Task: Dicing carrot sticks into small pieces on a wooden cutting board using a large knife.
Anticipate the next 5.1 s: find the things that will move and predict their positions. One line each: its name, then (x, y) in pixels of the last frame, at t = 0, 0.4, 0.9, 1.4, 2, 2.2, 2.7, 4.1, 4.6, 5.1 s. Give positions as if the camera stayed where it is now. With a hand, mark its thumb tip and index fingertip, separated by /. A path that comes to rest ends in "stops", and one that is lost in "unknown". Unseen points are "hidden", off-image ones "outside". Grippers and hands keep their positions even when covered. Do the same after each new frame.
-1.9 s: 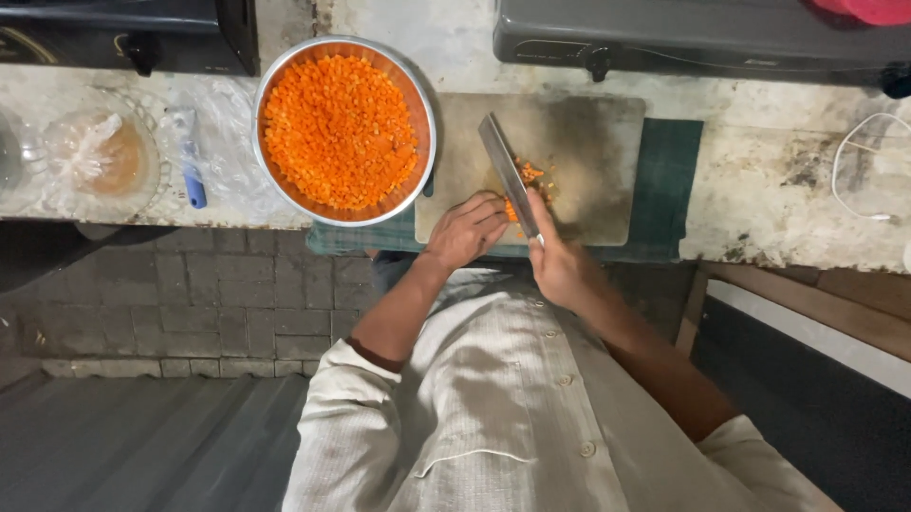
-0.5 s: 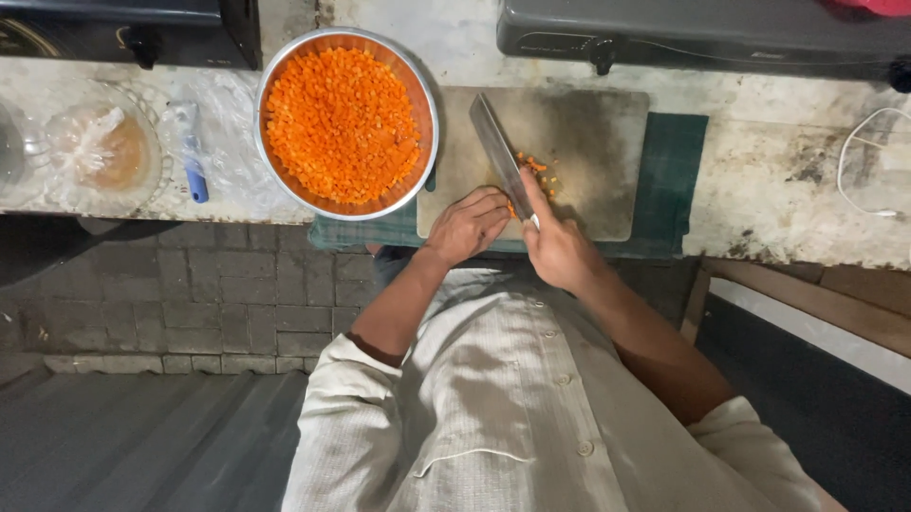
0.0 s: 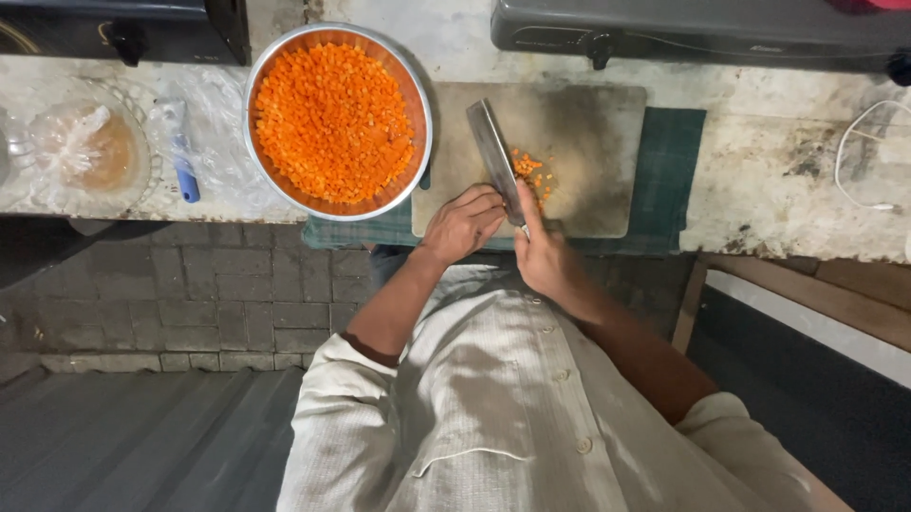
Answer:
steel cleaver: (498, 165) (504, 155) (514, 188) (496, 192) (585, 248) (618, 233) (551, 206) (535, 214) (524, 233) (536, 201)
pile of diced carrot: (531, 172) (531, 172) (528, 196) (533, 181) (535, 175) (531, 191) (518, 196) (521, 186) (525, 184) (535, 175)
thin carrot sticks: hidden hidden (516, 172) (504, 181) (500, 185) (499, 186) (497, 188) (484, 176) (476, 176) (463, 187)
left hand: (504, 216)/(507, 212) (511, 210)/(511, 210) (483, 206)/(490, 198) (571, 259)/(582, 218) (550, 230)/(554, 172) (531, 210)/(529, 150) (488, 194)/(481, 184) (478, 184)/(472, 181) (476, 194)/(464, 178) (459, 198)/(451, 194)
right hand: (519, 239)/(520, 186) (530, 225)/(531, 172) (562, 249)/(574, 225) (558, 261)/(573, 254) (631, 314)/(643, 314) (661, 309)/(677, 306) (587, 275)/(591, 249) (573, 283)/(576, 259) (571, 292)/(568, 268) (572, 267)/(570, 241)

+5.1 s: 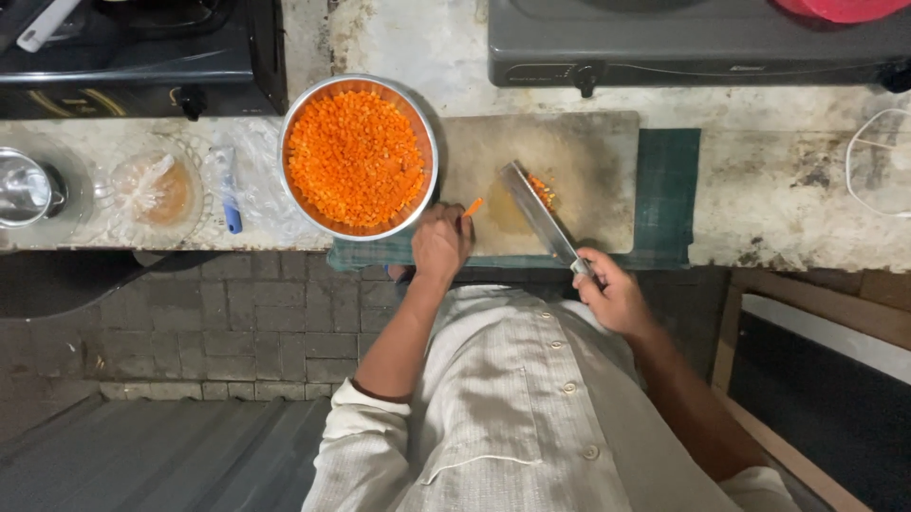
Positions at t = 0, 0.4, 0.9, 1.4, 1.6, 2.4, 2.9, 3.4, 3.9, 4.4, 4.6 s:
steel cleaver: (541, 218) (529, 219) (547, 197) (528, 204) (525, 198) (510, 180) (504, 174) (497, 163) (500, 169) (498, 175) (496, 164)
thin carrot sticks: (473, 208) (489, 218) (517, 218) (520, 217) (519, 215) (512, 207) (514, 210) (517, 210) (514, 210) (506, 213) (507, 217)
left hand: (468, 217)/(462, 214) (482, 227)/(477, 222) (509, 225)/(506, 219) (511, 224)/(512, 220) (513, 223)/(514, 218) (509, 217)/(515, 215) (512, 219)/(518, 218) (512, 221)/(519, 219) (516, 220)/(519, 218) (496, 220)/(499, 218) (498, 220)/(500, 219)
right hand: (579, 279)/(577, 254) (572, 278)/(568, 255) (584, 264)/(582, 239) (559, 269)/(552, 239) (558, 264)/(550, 233) (548, 244)/(535, 200) (542, 237)/(530, 190) (533, 225)/(523, 183) (534, 231)/(526, 191) (532, 241)/(522, 199) (529, 228)/(522, 186)

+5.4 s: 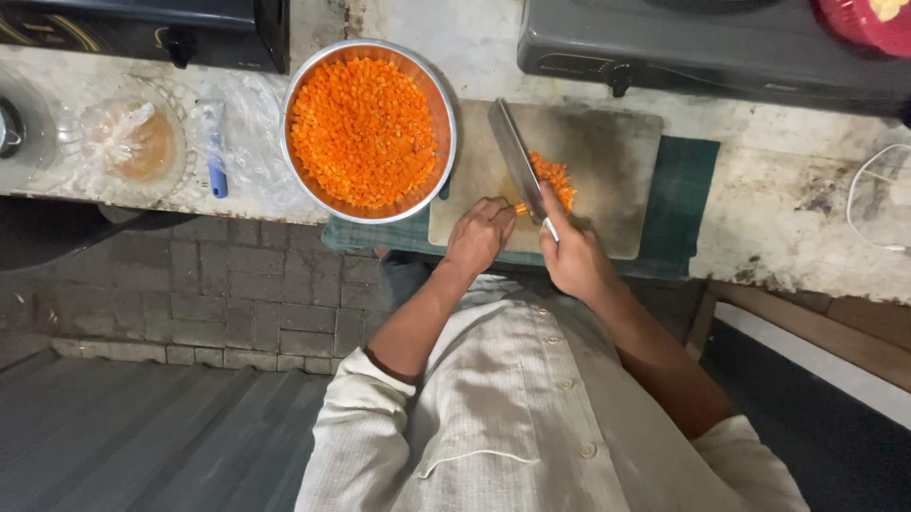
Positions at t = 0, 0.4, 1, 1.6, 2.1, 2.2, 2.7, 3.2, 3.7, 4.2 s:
steel cleaver: (518, 164) (512, 159) (512, 162) (513, 168) (519, 178) (515, 174) (515, 174) (515, 173) (515, 160) (540, 182)
left hand: (516, 213)/(514, 212) (516, 213)/(515, 212) (518, 212)/(519, 211) (524, 213)/(519, 214) (516, 214)/(517, 210) (515, 214)/(517, 210) (515, 212)/(517, 210) (516, 212)/(520, 208) (515, 215)/(521, 212) (545, 237)/(547, 209)
right hand: (543, 232)/(539, 186) (537, 228)/(536, 183) (535, 231)/(535, 188) (540, 239)/(536, 196) (540, 249)/(537, 201) (537, 240)/(536, 199) (535, 244)/(535, 198) (532, 240)/(531, 196) (529, 225)/(533, 178) (581, 261)/(596, 237)

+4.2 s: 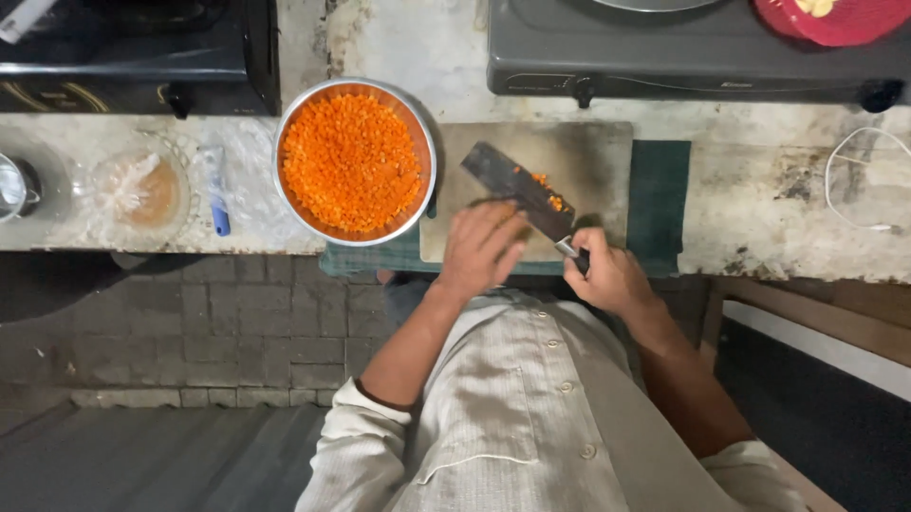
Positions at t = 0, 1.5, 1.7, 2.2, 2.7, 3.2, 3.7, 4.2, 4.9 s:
steel cleaver: (520, 193) (589, 219) (561, 211) (549, 196) (542, 195) (511, 182) (400, 210) (573, 223) (534, 243)
pile of diced carrot: (549, 195) (547, 210) (544, 210) (535, 209) (527, 209) (493, 196) hidden hidden hidden
left hand: (525, 243)/(524, 216) (569, 243)/(548, 164) (578, 222)/(550, 170) (558, 203)/(540, 172) (550, 203)/(534, 175) (522, 190)/(495, 161) (317, 122)/(317, 114) (449, 167)/(446, 163) (503, 223)/(508, 214)
right hand: (568, 265)/(579, 241) (592, 277)/(593, 262) (559, 271)/(558, 257) (528, 260)/(531, 262) (522, 253)/(524, 252) (492, 255)/(499, 251) (436, 280)/(446, 278) (594, 283)/(597, 293) (564, 286)/(562, 291)

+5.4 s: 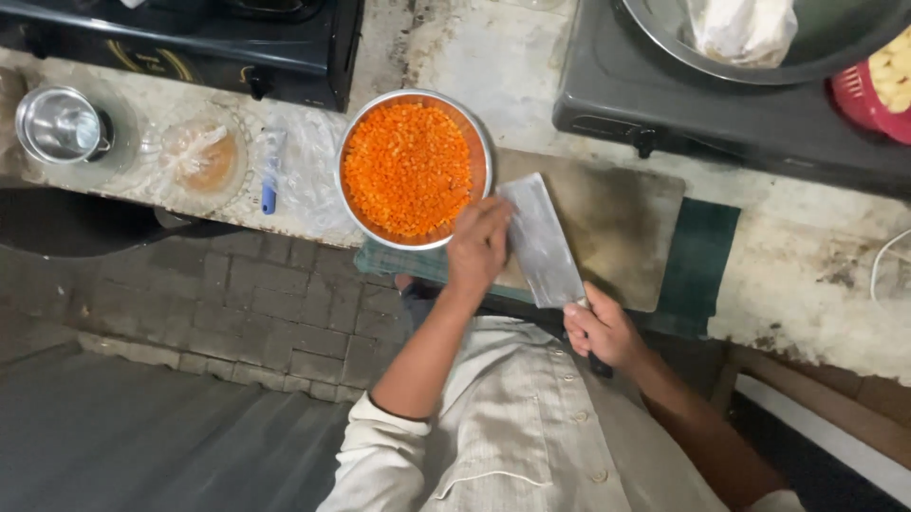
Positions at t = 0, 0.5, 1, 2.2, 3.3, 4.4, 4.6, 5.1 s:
steel cleaver: (542, 243) (587, 229) (651, 249) (627, 272) (628, 262) (599, 251) (595, 251) (570, 235)
left hand: (507, 215)/(511, 208) (440, 185)/(436, 191) (462, 192)/(456, 188) (427, 182)/(428, 175) (559, 223)/(551, 218) (574, 257)/(578, 246) stops
right hand: (568, 306)/(571, 315) (565, 300)/(570, 307) (624, 318)/(629, 326) (614, 345)/(614, 356) (648, 318)/(658, 327) (635, 319)/(640, 313) (631, 315)/(638, 304) (600, 298)/(608, 279)

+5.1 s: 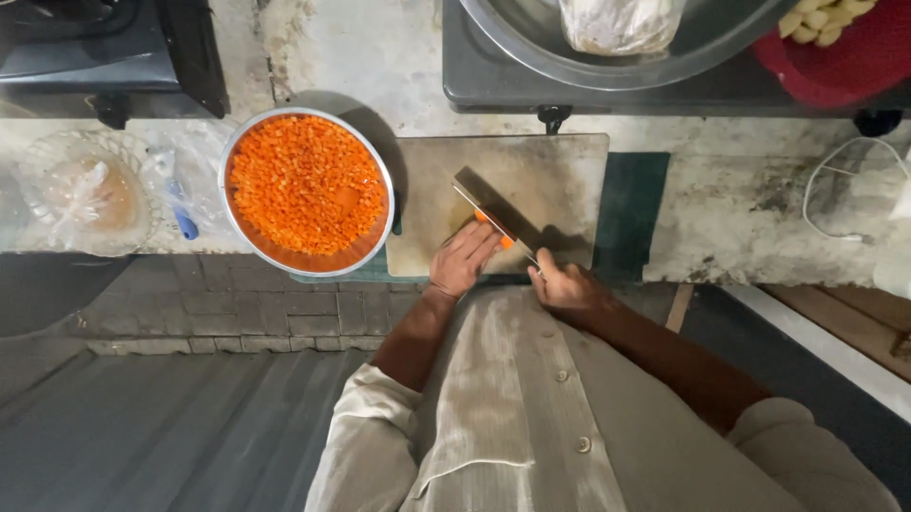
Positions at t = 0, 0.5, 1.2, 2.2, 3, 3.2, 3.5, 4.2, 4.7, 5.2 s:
steel cleaver: (494, 223) (483, 212) (505, 234) (498, 232) (499, 219) (505, 237) (509, 245) (491, 228) (495, 205) (558, 242)
thick carrot chunk: (494, 230) (493, 232) (494, 233) (492, 232) (494, 233) (493, 237) (494, 234) (493, 230) (492, 233) (511, 245)
left hand: (499, 245)/(502, 235) (499, 247)/(502, 236) (500, 247)/(502, 238) (496, 248)/(500, 240) (491, 251)/(499, 241) (492, 251)/(498, 242) (491, 250)/(498, 242) (490, 251)/(496, 243) (491, 251)/(498, 238) (506, 243)/(520, 225)
right hand: (529, 285)/(536, 262) (518, 266)/(524, 248) (542, 288)/(547, 266) (536, 284)/(544, 275) (532, 272)/(543, 257) (538, 291)/(547, 277) (545, 299)/(553, 294) (527, 279)/(533, 273) (526, 257)/(535, 232) (566, 300)/(576, 298)

